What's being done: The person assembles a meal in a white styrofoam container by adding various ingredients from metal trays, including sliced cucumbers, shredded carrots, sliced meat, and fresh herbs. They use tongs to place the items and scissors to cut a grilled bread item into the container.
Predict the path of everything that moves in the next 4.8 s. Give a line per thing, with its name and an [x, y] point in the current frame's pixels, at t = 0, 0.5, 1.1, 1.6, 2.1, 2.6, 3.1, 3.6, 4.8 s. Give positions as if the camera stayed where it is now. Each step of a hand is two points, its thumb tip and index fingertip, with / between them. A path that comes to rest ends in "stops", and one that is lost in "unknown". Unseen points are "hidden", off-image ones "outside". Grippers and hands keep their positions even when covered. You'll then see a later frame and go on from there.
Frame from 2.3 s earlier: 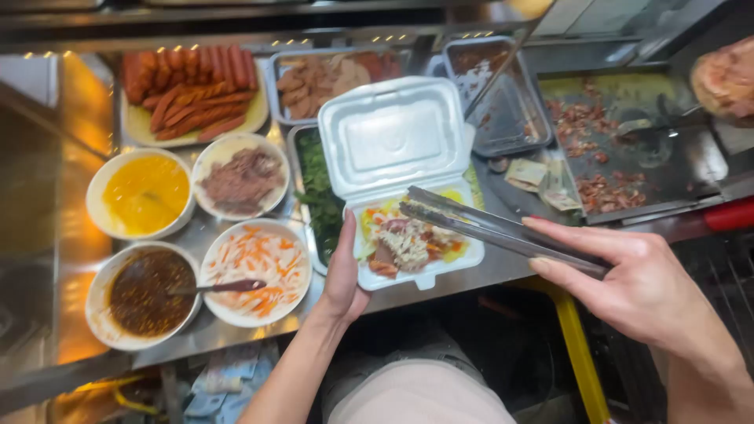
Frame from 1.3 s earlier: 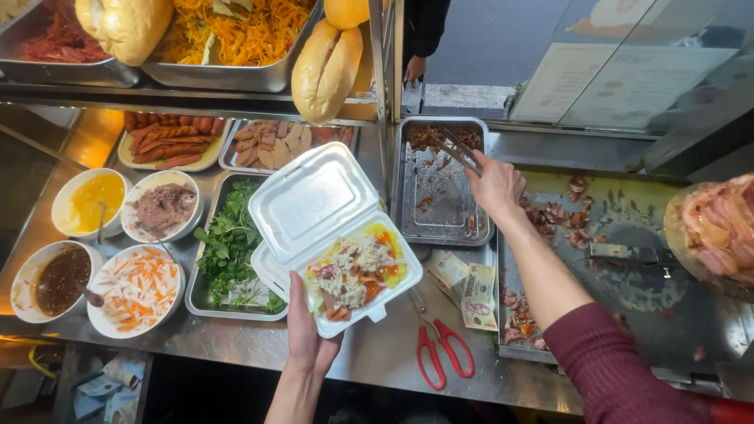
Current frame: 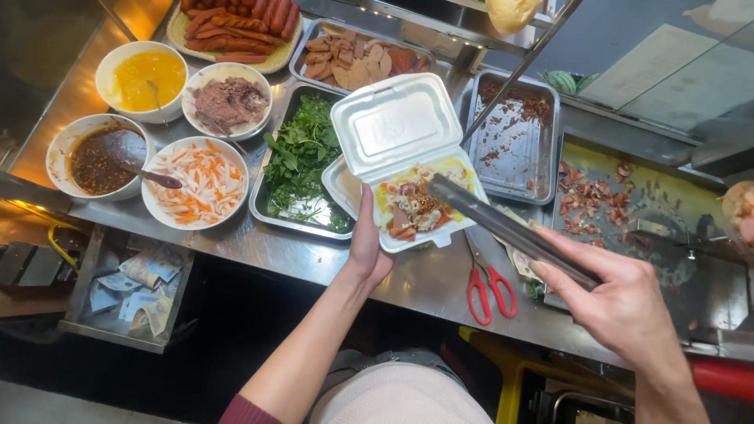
white styrofoam clamshell container: [408, 163] [408, 164] [434, 169] [374, 180] [57, 310] outside outside outside outside
metal tongs: [516, 233] [555, 222] [527, 227] [519, 177] [521, 164] stops
ladle with dark brown handle: [144, 173] [144, 173] [144, 173] [144, 173] [144, 173] [127, 172] [113, 141] [106, 160] [166, 194]
clump of brown meat shreds: [422, 200] [419, 198] [440, 203] [383, 218] [102, 352] outside [11, 347] [23, 304] outside
left hand: [367, 185]/[400, 173] [363, 188]/[396, 172] [397, 195]/[417, 175] [359, 205]/[376, 187] [6, 394]/[56, 325] outside outside outside outside
right hand: [539, 271]/[542, 229] [568, 272]/[590, 227] [561, 262]/[566, 225] [530, 197]/[541, 188] [360, 220]/[353, 202] [118, 175]/[129, 167] [142, 132]/[141, 126] [147, 129]/[154, 131] [326, 198]/[303, 178]

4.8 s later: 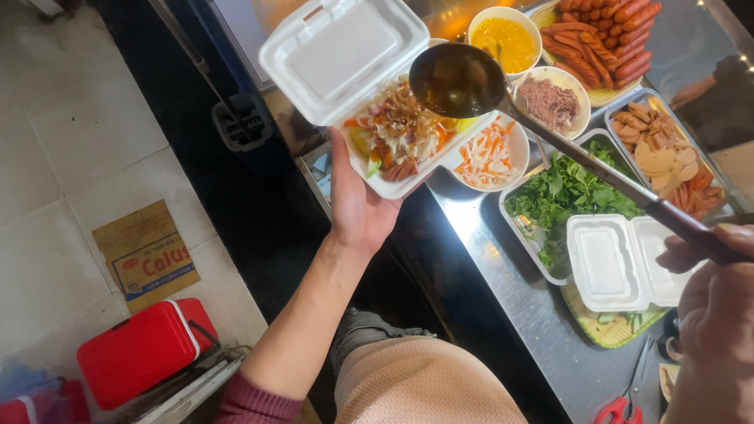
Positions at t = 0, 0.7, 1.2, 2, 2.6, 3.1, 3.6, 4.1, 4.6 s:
white styrofoam clamshell container: [377, 92] [377, 135] [517, 138] [531, 144] [541, 122] [558, 130] [587, 138] [592, 158] [560, 152]
metal tongs: [731, 340] [731, 340] [731, 340] [656, 256] [685, 227] outside [737, 245] [675, 258] [658, 241]
ladle with dark brown handle: [577, 153] [498, 108] hidden hidden hidden [464, 105] stops
bunch of green herbs: hidden hidden hidden [630, 196] [641, 172] [685, 154] [614, 173] [626, 192] [548, 194]
clump of brown meat shreds: [398, 121] [382, 176] [497, 181] [522, 183] [528, 161] [547, 164] hidden hidden hidden
left hand: [331, 130]/[376, 98] [325, 150]/[358, 145] [478, 145]/[496, 138] [485, 145]/[513, 148] [494, 106]/[531, 123] [510, 126]/[541, 125] [531, 138]/[564, 145] [539, 153]/[569, 158] [500, 153]/[533, 154]
right hand: [731, 263]/[714, 231] [526, 140]/[528, 131] [701, 342]/[706, 336] [670, 287]/[684, 271] [687, 256]/[700, 241] outside [753, 296]/outside [686, 310]/[705, 270] [643, 281]/[662, 265]

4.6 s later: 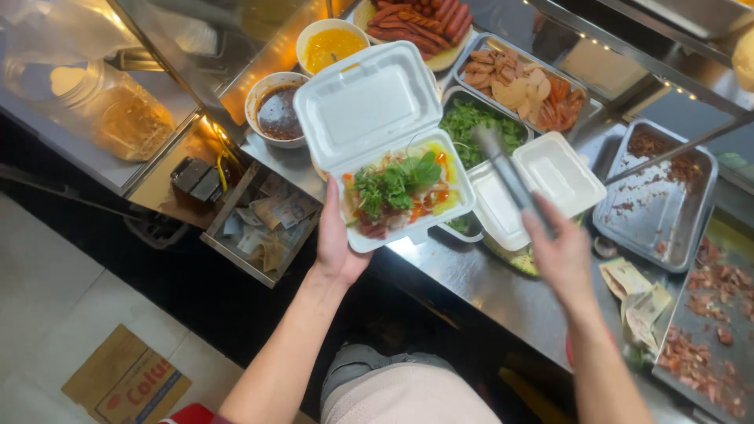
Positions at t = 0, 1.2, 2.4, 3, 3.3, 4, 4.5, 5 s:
white styrofoam clamshell container: [383, 146] outside outside [50, 220] [344, 298] outside [675, 385] [601, 333]
metal tongs: [514, 179] [459, 222] stops
bunch of green herbs: [396, 185] outside [0, 226] [88, 269] [324, 352] hidden hidden hidden
pinch of fried shallots: hidden hidden outside [89, 269] [328, 352] hidden hidden hidden
left hand: [328, 172]/[368, 156] outside outside outside/[72, 240] [260, 289]/[328, 297] [615, 372]/[626, 413] [662, 334]/[669, 355] [598, 283]/[589, 310]
right hand: [522, 217]/[535, 194] [148, 93]/[152, 92] outside [52, 225]/[43, 204] [400, 244]/[380, 236] outside/[660, 417] [702, 373]/outside [607, 315]/[645, 318]

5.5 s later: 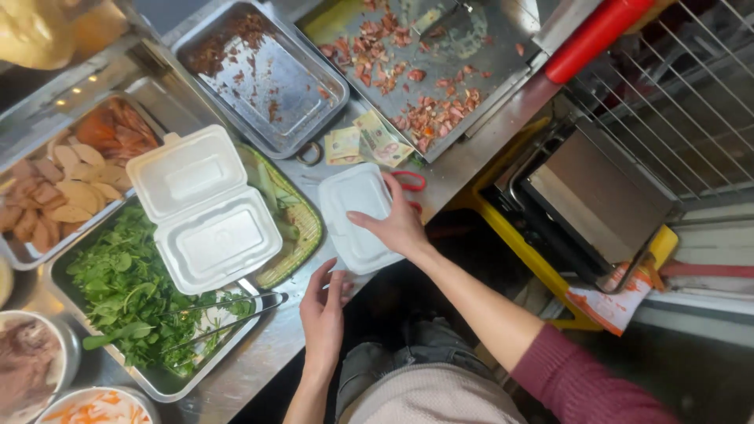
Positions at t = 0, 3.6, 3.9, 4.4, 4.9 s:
white styrofoam clamshell container: [203, 210] [231, 185] [384, 325] [369, 199] [375, 179]
red-handled scissors: [403, 188] [403, 188] [403, 188] [441, 234] [509, 216]
right hand: [351, 216]/[382, 175] [299, 198]/[303, 187] [362, 235]/[349, 235] [448, 239]/[441, 223] [522, 251]/[516, 216]

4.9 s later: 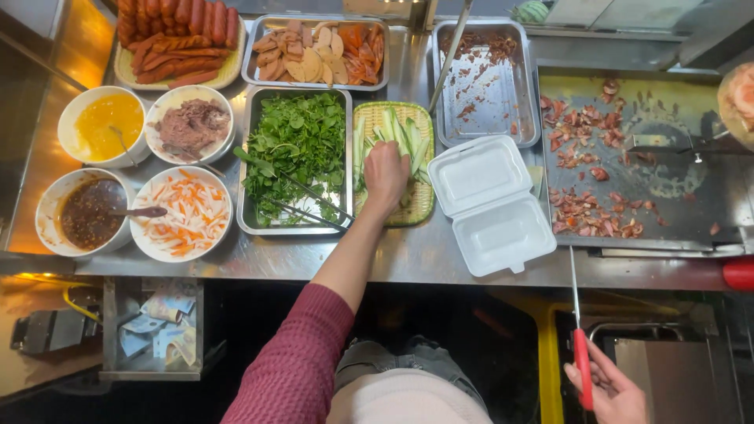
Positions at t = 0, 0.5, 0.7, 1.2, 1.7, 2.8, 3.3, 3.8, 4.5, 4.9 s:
white styrofoam clamshell container: [490, 205] [490, 205] [490, 205] [490, 205] [490, 205] [490, 205] [490, 205] [492, 224] [221, 359] [164, 361]
metal tongs: [309, 206] [309, 206] [309, 206] [309, 206] [309, 206] [309, 206] [309, 206] [309, 206] [297, 210] [187, 253]
red-handled scissors: [580, 336] [587, 319] [605, 292] [575, 262] [526, 269] [546, 253] [527, 246] [616, 220] [584, 202] [584, 202]
pale green cucumber strip: [401, 144] [412, 151] [432, 156] [437, 158] [442, 162] [488, 186] [488, 187] [481, 194] [202, 327] [143, 333]
left hand: [393, 161]/[399, 168] [400, 160]/[404, 154] [417, 176]/[407, 162] [419, 183]/[417, 176] [419, 180]/[420, 175] [472, 196]/[464, 194] [471, 197]/[464, 195] [448, 216]/[440, 216] [153, 365]/[153, 348] [96, 371]/[97, 349]
right hand: [567, 371]/[586, 342] [575, 352]/[592, 320] [595, 328]/[609, 293] [575, 302]/[575, 253] [529, 311]/[530, 266] [551, 261]/[540, 276] [533, 252]/[533, 269] [620, 240]/[622, 232] [308, 239]/[331, 212] [202, 271]/[194, 241]

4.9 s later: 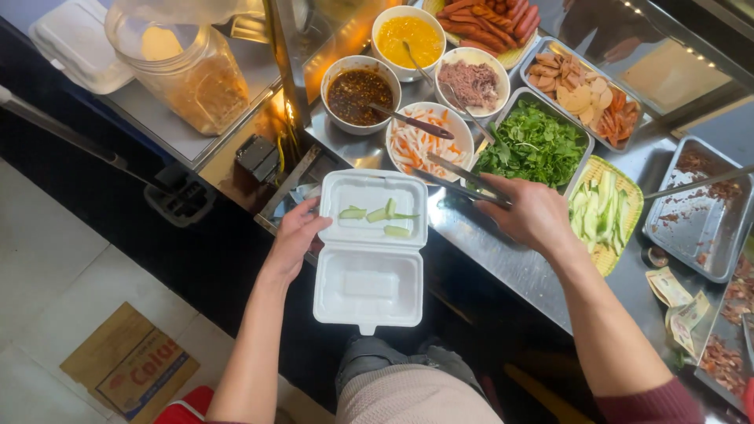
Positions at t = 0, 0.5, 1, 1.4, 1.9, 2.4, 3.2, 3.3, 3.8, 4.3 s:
white styrofoam clamshell container: [371, 247] [360, 216] [393, 197] [407, 214] [400, 230] [363, 219] [547, 129] [546, 124] [528, 94] [508, 83]
metal tongs: [464, 181] [471, 167] [484, 159] [463, 182] [460, 188] [528, 152] [608, 112] [607, 115] [616, 117] [641, 102]
pale green cucumber strip: [377, 216] [361, 185] [394, 166] [418, 184] [410, 200] [364, 183] [534, 100] [532, 94] [521, 69] [504, 62]
bunch of shredded carrot and radish: [426, 153] [421, 151] [380, 150] [399, 166] [400, 185] [360, 169] [518, 90] [516, 85] [509, 58] [497, 52]
slice of pork roll: hidden hidden hidden hidden hidden hidden [605, 91] [605, 91] [610, 86] [629, 60]
left hand: [331, 219]/[329, 202] [320, 192]/[325, 186] [345, 171]/[357, 172] [365, 179]/[367, 186] [366, 187]/[378, 193] [324, 171]/[350, 170] [503, 74]/[516, 86] [501, 69]/[514, 80] [492, 36]/[505, 55] [479, 30]/[494, 50]
right hand: [485, 204]/[486, 178] [498, 189]/[492, 162] [506, 190]/[499, 157] [484, 208]/[476, 171] [487, 206]/[473, 176] [541, 182]/[551, 153] [613, 142]/[619, 125] [613, 143]/[622, 124] [620, 140]/[626, 123] [635, 124]/[652, 107]

